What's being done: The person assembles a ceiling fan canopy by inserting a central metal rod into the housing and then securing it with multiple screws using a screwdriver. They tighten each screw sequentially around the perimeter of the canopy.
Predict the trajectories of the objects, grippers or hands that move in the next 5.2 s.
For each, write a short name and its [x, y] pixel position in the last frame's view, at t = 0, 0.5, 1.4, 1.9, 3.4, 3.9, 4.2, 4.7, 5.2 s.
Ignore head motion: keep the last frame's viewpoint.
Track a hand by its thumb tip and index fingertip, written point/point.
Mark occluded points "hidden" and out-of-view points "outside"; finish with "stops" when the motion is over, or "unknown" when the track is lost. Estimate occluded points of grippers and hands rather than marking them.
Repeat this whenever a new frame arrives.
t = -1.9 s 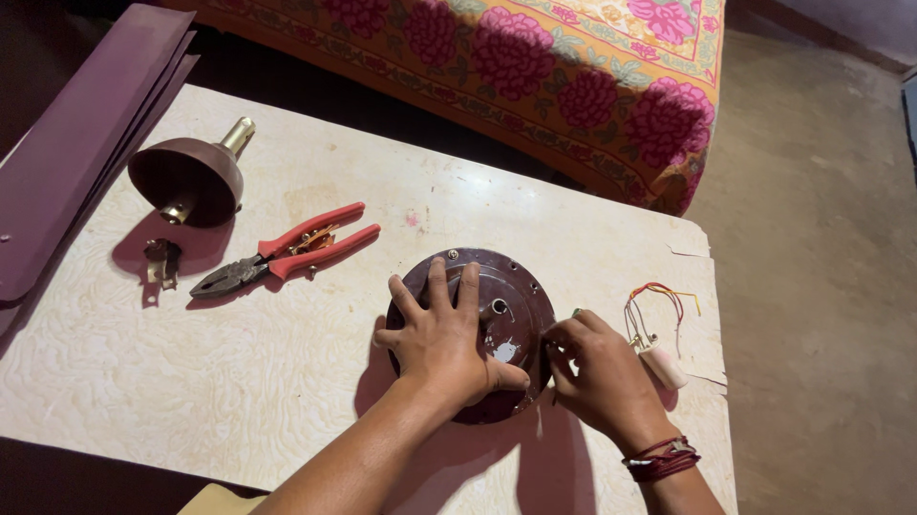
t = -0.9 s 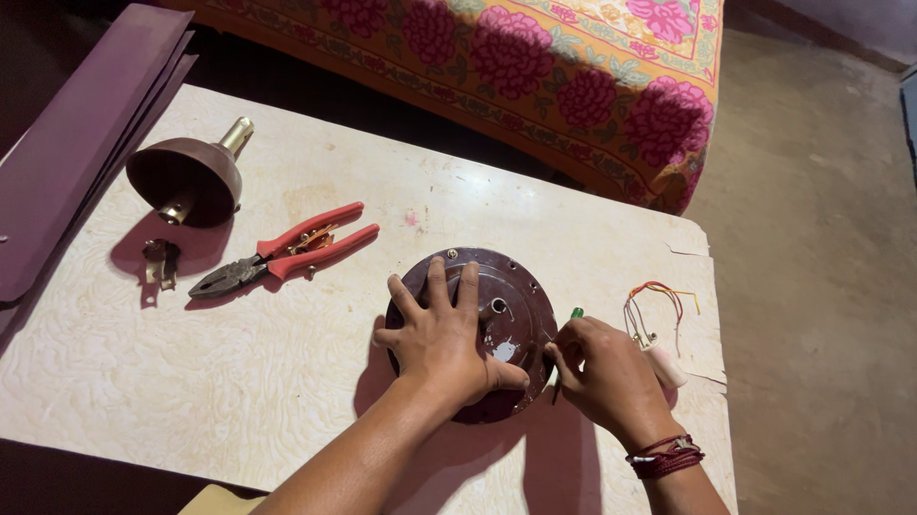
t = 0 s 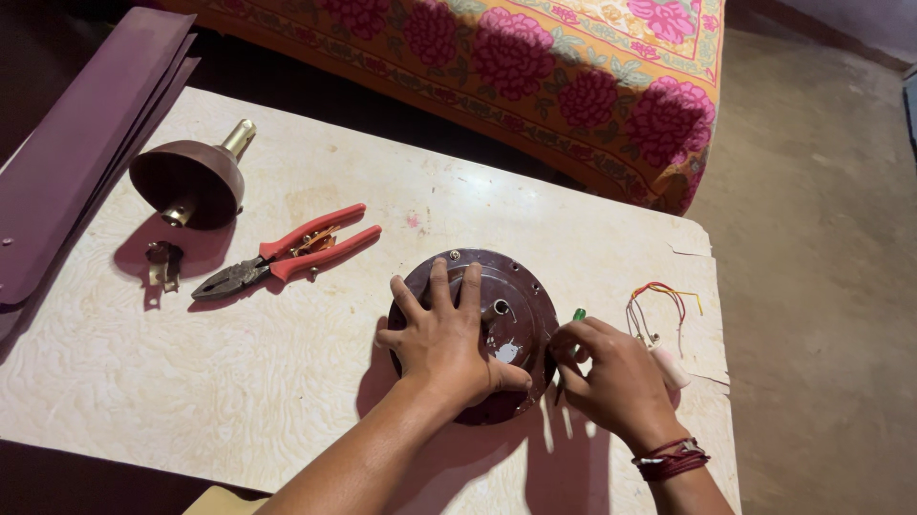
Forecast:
green-handled screwdriver: [569, 358] [569, 358] [569, 358] [569, 358] [569, 358] [615, 327] [612, 318] [603, 317] [598, 323]
right hand: [557, 355]/[556, 344] [555, 344]/[567, 345] [555, 342]/[572, 343] [563, 355]/[562, 347] [590, 309]/[605, 324] [617, 300]/[624, 279] [633, 308]/[637, 274] [617, 319]/[619, 278] [606, 313]/[611, 298]

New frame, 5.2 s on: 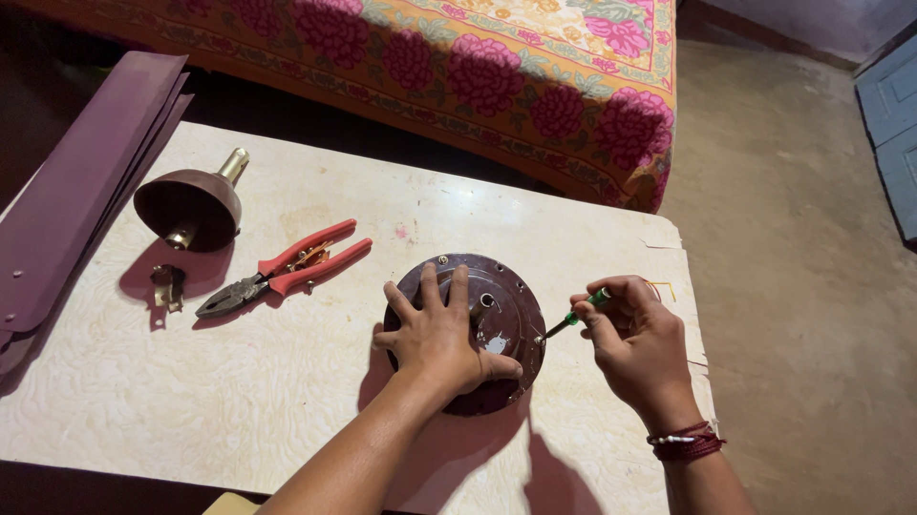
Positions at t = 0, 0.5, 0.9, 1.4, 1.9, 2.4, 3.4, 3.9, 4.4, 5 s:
green-handled screwdriver: [576, 315] [567, 349] [514, 379] [506, 389] [498, 399] [490, 386] [500, 392] [474, 385] [508, 389] [471, 398]
right hand: [587, 307]/[591, 294] [572, 327]/[572, 314] [577, 331]/[581, 334] [553, 343]/[548, 340] [584, 337]/[566, 323] [566, 331]/[567, 329] [565, 339]/[575, 331] [552, 339]/[568, 336] [579, 346]/[569, 327] [571, 342]/[573, 338]

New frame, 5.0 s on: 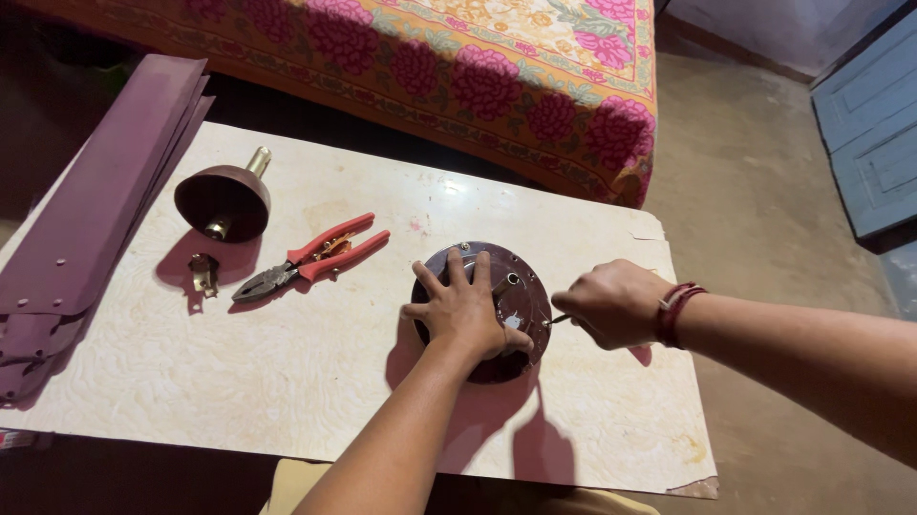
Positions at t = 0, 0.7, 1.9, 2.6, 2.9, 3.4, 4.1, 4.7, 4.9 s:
right hand: [584, 319]/[586, 315] [562, 316]/[582, 314] [573, 318]/[586, 319] [574, 323]/[584, 321] [572, 322]/[582, 323] [572, 324]/[577, 320] [565, 330]/[581, 328] [558, 328]/[582, 323] [560, 319]/[577, 313]

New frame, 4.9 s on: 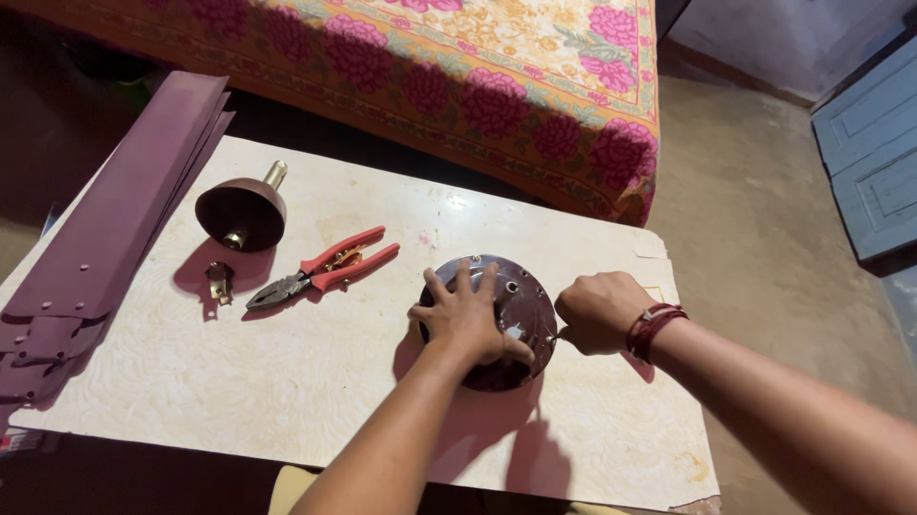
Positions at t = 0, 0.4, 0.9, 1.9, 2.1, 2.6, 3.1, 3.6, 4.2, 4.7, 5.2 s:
round maroon fan motor housing: [487, 323] [482, 317] [478, 301] [477, 320] stops
green-handled screwdriver: [560, 335] [644, 286] [622, 290] [589, 309] [588, 308] [587, 308] [586, 310] [583, 307] stops
small metal screw: [549, 339] [528, 360] [528, 360] hidden hidden hidden hidden hidden hidden hidden hidden
small metal screw: [476, 259] [476, 259] [476, 259] [476, 259] [558, 311] stops
left hand: [530, 365]/[492, 264] [495, 366]/[452, 252] [501, 323]/[457, 245] [501, 355]/[462, 259] [503, 358]/[475, 264] [503, 357]/[477, 275] stops
right hand: [566, 332]/[583, 326] [633, 299]/[647, 292] [617, 288]/[626, 282] [591, 307]/[595, 301] [589, 307]/[593, 303] [586, 305]/[591, 302] [588, 307]/[592, 304] [584, 305]/[594, 279] [592, 303]/[591, 286] [594, 306]/[590, 289] [586, 297]/[591, 293]

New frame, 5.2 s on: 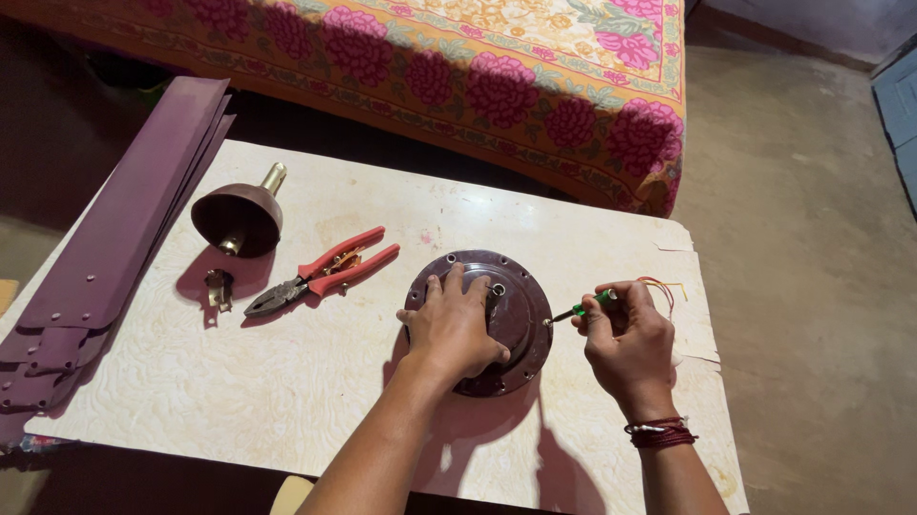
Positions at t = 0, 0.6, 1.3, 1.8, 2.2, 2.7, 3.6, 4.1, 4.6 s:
green-handled screwdriver: [583, 308] [576, 305] [583, 307] [579, 304] [584, 304] [585, 305] [580, 308] [544, 317] [552, 318]
right hand: [592, 299]/[597, 295] [588, 304]/[586, 275] [588, 293]/[594, 287] [595, 319]/[589, 265] [600, 312]/[591, 278] [593, 300]/[597, 291] [579, 313]/[583, 307] [568, 322]/[558, 315] [564, 317]/[565, 316]

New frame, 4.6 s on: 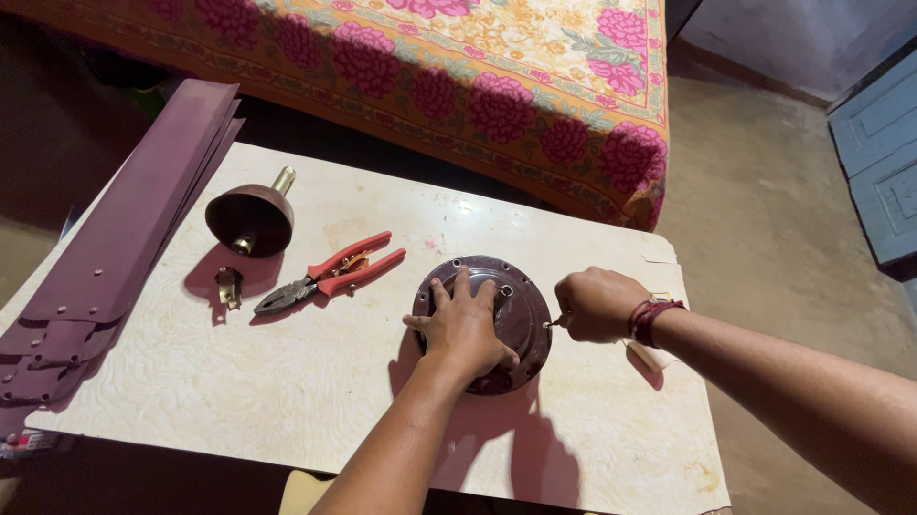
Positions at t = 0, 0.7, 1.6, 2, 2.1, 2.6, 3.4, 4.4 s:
right hand: [572, 321]/[572, 320] [577, 317]/[591, 317] [572, 322]/[586, 325] [576, 323]/[580, 313] [579, 319]/[578, 313] [576, 317]/[593, 313] [573, 323]/[588, 328] [572, 320]/[589, 323]

